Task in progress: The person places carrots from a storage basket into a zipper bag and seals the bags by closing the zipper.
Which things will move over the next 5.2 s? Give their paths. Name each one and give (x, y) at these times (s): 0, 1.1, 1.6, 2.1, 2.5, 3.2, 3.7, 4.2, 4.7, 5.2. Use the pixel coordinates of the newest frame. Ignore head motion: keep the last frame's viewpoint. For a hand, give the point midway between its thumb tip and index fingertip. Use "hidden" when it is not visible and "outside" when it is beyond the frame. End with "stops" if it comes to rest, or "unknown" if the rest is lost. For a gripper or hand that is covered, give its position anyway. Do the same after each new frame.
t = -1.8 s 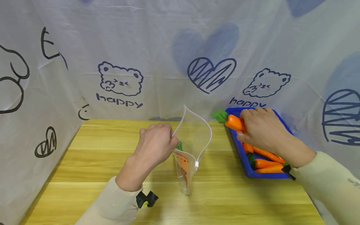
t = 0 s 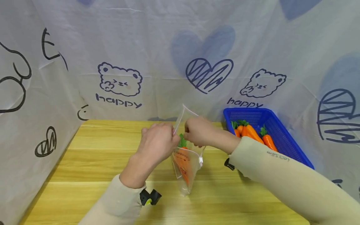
clear zipper bag: (188, 155) (185, 148) (184, 147) (185, 148) (186, 148) (185, 148) (185, 148) (183, 147) (188, 149) (191, 152)
orange toy carrot: (263, 151) (263, 151) (263, 151) (257, 147) (258, 147) (265, 141) (259, 138) (248, 133) (236, 126) (222, 127)
left hand: (171, 137) (167, 136) (167, 136) (167, 136) (167, 136) (167, 136) (167, 135) (167, 135) (173, 133) (178, 131)
right hand: (187, 136) (252, 138) (253, 145) (253, 148) (253, 145) (259, 141) (251, 138) (242, 135) (232, 129) (214, 125)

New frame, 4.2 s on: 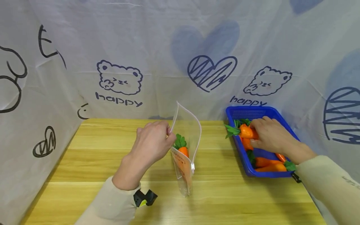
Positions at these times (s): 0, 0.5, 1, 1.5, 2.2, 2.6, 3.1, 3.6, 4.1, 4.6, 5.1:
clear zipper bag: (185, 149) (190, 151) (194, 154) (194, 159) (193, 160) (192, 157) (189, 151) stops
orange toy carrot: (184, 159) (186, 161) (187, 163) (186, 166) (185, 167) hidden hidden hidden hidden hidden hidden
orange toy carrot: (253, 134) (241, 128) (226, 131) (206, 136) (196, 142) (190, 159) stops
orange toy carrot: (267, 162) (267, 162) (267, 162) (267, 162) (267, 162) (267, 162) (267, 162) (267, 162) (267, 162) (265, 157) (265, 155)
left hand: (169, 135) (175, 133) (180, 132) (184, 132) (182, 132) (180, 132) (174, 134) stops
right hand: (246, 135) (235, 130) (218, 126) (201, 129) (194, 130) (193, 128) (223, 125) (257, 144) (258, 158) (255, 156) (256, 154)

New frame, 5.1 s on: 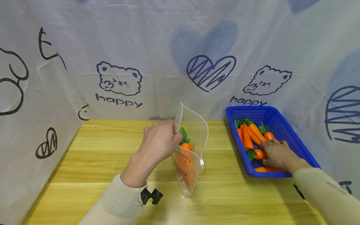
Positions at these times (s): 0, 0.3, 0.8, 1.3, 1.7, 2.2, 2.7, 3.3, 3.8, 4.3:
clear zipper bag: (190, 152) (190, 152) (190, 152) (190, 152) (189, 151) (190, 152) (190, 152) (192, 154) (193, 159) (192, 160)
orange toy carrot: (187, 158) (187, 158) (187, 158) (187, 158) (187, 158) (187, 159) (187, 159) (189, 160) (189, 162) (186, 166)
orange toy carrot: (264, 155) (265, 154) (271, 149) (272, 145) (272, 143) (263, 137) (243, 127) (218, 139) (199, 135) (192, 156)
left hand: (174, 135) (174, 135) (175, 135) (174, 135) (174, 135) (175, 135) (175, 135) (179, 135) stops
right hand: (257, 154) (257, 152) (262, 149) (263, 144) (263, 143) (254, 136) (237, 127) (209, 132) (197, 127) (188, 138)

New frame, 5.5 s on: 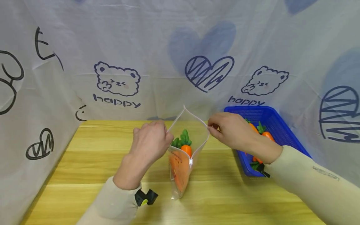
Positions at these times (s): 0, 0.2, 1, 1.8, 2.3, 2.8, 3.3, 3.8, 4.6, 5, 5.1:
orange toy carrot: (258, 159) (258, 159) (258, 159) (261, 156) (262, 147) (257, 152) (257, 150) (261, 145) (261, 141) (258, 140) (256, 139)
right hand: (207, 129) (222, 130) (255, 144) (254, 151) (253, 148) (249, 151) (247, 148) (251, 143) (251, 138) (247, 136) (245, 136)

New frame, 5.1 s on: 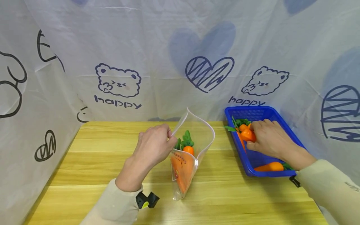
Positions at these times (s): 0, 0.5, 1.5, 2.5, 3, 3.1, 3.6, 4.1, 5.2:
orange toy carrot: (254, 137) (242, 132) (203, 142) (181, 165) stops
orange toy carrot: (271, 167) (271, 167) (271, 167) (271, 167) (271, 167) (271, 167) (271, 167) (269, 167) (257, 154)
left hand: (171, 139) (171, 139) (179, 139) (170, 136) (163, 137) (161, 138) (161, 137) (163, 138) (164, 139)
right hand: (246, 136) (236, 132) (196, 134) (186, 137) (202, 129) (212, 128) (246, 141) (266, 161) (253, 142)

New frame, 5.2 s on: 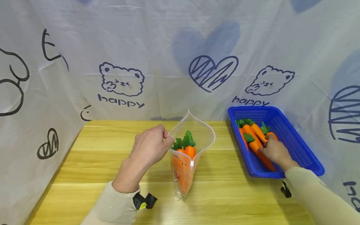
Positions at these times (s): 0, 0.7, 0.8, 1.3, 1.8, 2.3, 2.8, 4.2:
orange toy carrot: (262, 154) (260, 153) (261, 154) (260, 142) (258, 134) (250, 131) (242, 141) (186, 163)
left hand: (167, 139) (168, 139) (168, 138) (168, 139) (170, 138) (169, 137) (166, 136) (155, 138)
right hand: (257, 143) (251, 152) (251, 152) (253, 142) (252, 135) (243, 132) (224, 136) (206, 131)

